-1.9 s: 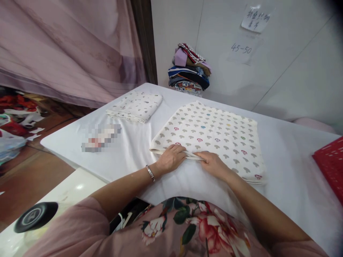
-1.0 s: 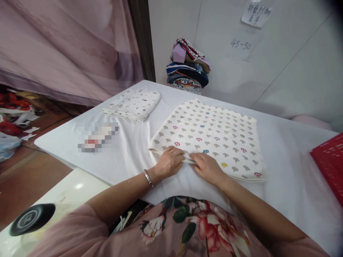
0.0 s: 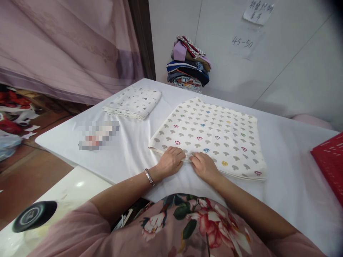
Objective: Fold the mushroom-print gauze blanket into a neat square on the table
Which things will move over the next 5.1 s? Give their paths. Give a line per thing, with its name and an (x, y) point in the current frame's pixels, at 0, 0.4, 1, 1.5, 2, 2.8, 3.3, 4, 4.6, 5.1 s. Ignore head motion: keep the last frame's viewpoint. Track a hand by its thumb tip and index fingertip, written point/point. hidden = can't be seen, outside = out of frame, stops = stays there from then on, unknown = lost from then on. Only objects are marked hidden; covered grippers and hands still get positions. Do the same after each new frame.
mushroom-print gauze blanket: (213, 133) (210, 132) (205, 129) (207, 133) (214, 137) stops
left hand: (180, 160)/(183, 160) (183, 160)/(184, 159) (184, 158)/(186, 158) (186, 165)/(189, 165) (188, 169)/(186, 166) (150, 157)/(150, 153) (152, 153)/(156, 152) (152, 154)/(155, 154) (154, 154)/(157, 153) (147, 156)/(150, 155)
right hand: (192, 161)/(190, 162) (194, 163)/(190, 161) (264, 189)/(257, 179) (275, 190)/(260, 180) (203, 177)/(197, 167) (181, 164)/(180, 165) (181, 164)/(179, 164) (181, 164)/(179, 163) (181, 164)/(179, 163) (180, 165)/(178, 166)

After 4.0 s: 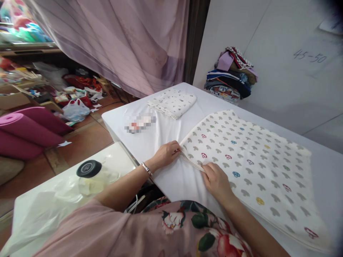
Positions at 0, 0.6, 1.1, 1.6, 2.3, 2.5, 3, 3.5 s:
right hand: (204, 172)/(201, 170) (204, 172)/(201, 169) (202, 172)/(200, 173) (202, 172)/(199, 171) (201, 172)/(199, 171) (201, 172)/(199, 171) (202, 173)/(194, 166) (201, 172)/(194, 167)

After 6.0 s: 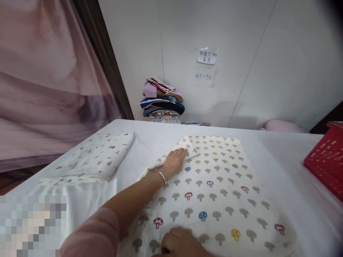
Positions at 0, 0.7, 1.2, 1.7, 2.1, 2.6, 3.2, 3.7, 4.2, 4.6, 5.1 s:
left hand: (180, 159)/(188, 153) (166, 148)/(164, 141) (172, 171)/(172, 163) outside/(164, 246) outside/(162, 242) (162, 253)/(171, 240) outside/(168, 248) outside/(152, 243) (158, 200)/(156, 182) (171, 172)/(168, 160) (175, 153)/(170, 147)
right hand: outside/(162, 256) outside/(163, 254) outside/(162, 249) outside/(164, 241) (217, 246)/(207, 235) (286, 251)/(268, 235) (302, 256)/(278, 241) outside/(280, 243) (232, 204)/(227, 186) (217, 183)/(214, 169) (212, 155)/(214, 149)

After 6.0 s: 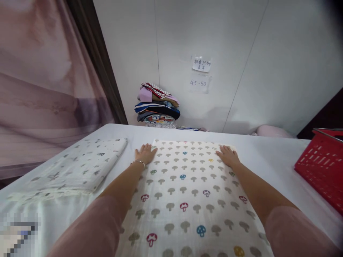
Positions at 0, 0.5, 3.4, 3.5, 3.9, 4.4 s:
mushroom-print gauze blanket: (194, 191) (194, 191) (202, 216) (201, 218) (198, 215) (199, 205)
left hand: (157, 148)/(152, 145) (166, 157)/(162, 149) outside outside outside outside

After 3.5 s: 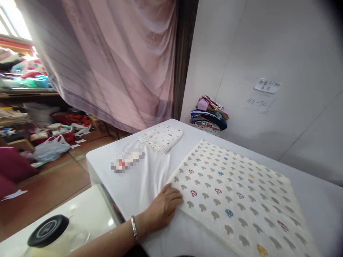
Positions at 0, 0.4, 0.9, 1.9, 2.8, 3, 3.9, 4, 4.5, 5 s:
mushroom-print gauze blanket: (236, 191) (234, 189) (234, 189) (231, 187) (228, 191) (226, 203) (232, 187) (232, 184) (228, 183) (228, 184)
left hand: (173, 207)/(185, 205) (194, 224)/(201, 219) (208, 229)/(211, 224) (168, 190)/(177, 187) (166, 192)/(173, 190) (162, 194)/(169, 191) (205, 146)/(201, 147) (205, 145)/(201, 147) (202, 147)/(199, 149) (201, 149)/(196, 147)

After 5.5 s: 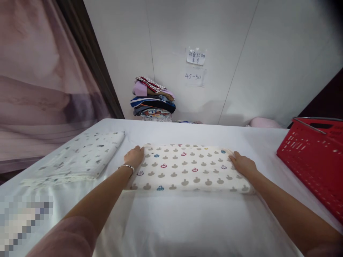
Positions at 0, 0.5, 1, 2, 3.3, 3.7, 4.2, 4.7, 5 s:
left hand: (143, 148)/(140, 150) (172, 150)/(174, 149) (172, 147)/(173, 146) (183, 156)/(183, 149) (183, 156)/(183, 149) (195, 177)/(196, 166) (190, 184)/(199, 184) (190, 191)/(199, 187) (189, 188)/(186, 185)
right hand: (231, 156)/(234, 156) (203, 151)/(199, 148) (201, 148)/(201, 149) (230, 154)/(231, 149) (234, 155)/(235, 162) (246, 175)/(244, 180) (248, 179)/(247, 180) (248, 185)/(247, 179) (242, 174)/(245, 164)

